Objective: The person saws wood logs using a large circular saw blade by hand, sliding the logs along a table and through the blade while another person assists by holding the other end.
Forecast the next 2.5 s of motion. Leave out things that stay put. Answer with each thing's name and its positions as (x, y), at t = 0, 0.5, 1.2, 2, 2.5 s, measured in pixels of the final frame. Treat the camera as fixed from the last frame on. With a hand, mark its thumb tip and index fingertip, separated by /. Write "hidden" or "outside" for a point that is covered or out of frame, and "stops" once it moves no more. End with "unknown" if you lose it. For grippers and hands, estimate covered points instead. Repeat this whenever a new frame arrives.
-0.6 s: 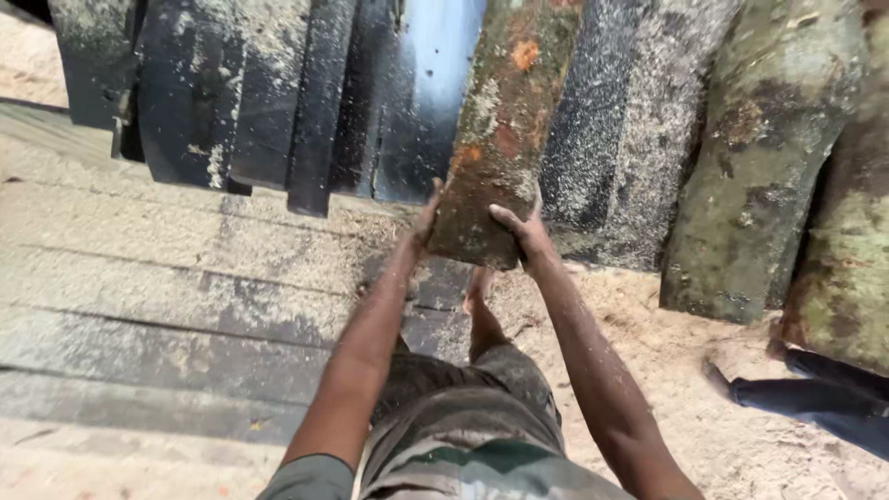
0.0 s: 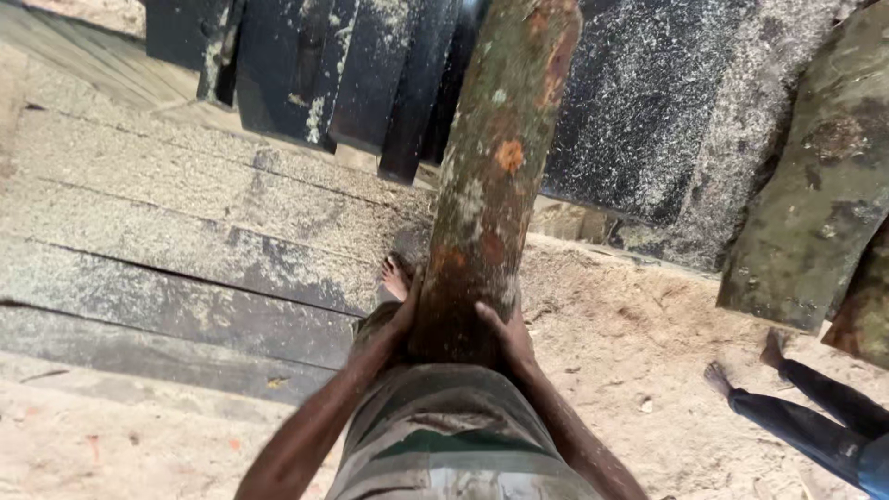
mossy log with orange bark patches: (500, 164) (498, 155) (522, 43) outside outside
left hand: (418, 272)/(437, 280) (421, 256)/(394, 259) (436, 168)/(475, 187) (552, 39)/(493, 62) (549, 60)/(548, 90)
right hand: (482, 309)/(500, 283) (483, 294)/(497, 270) (506, 190)/(520, 166) (566, 0)/outside (562, 30)/(571, 47)

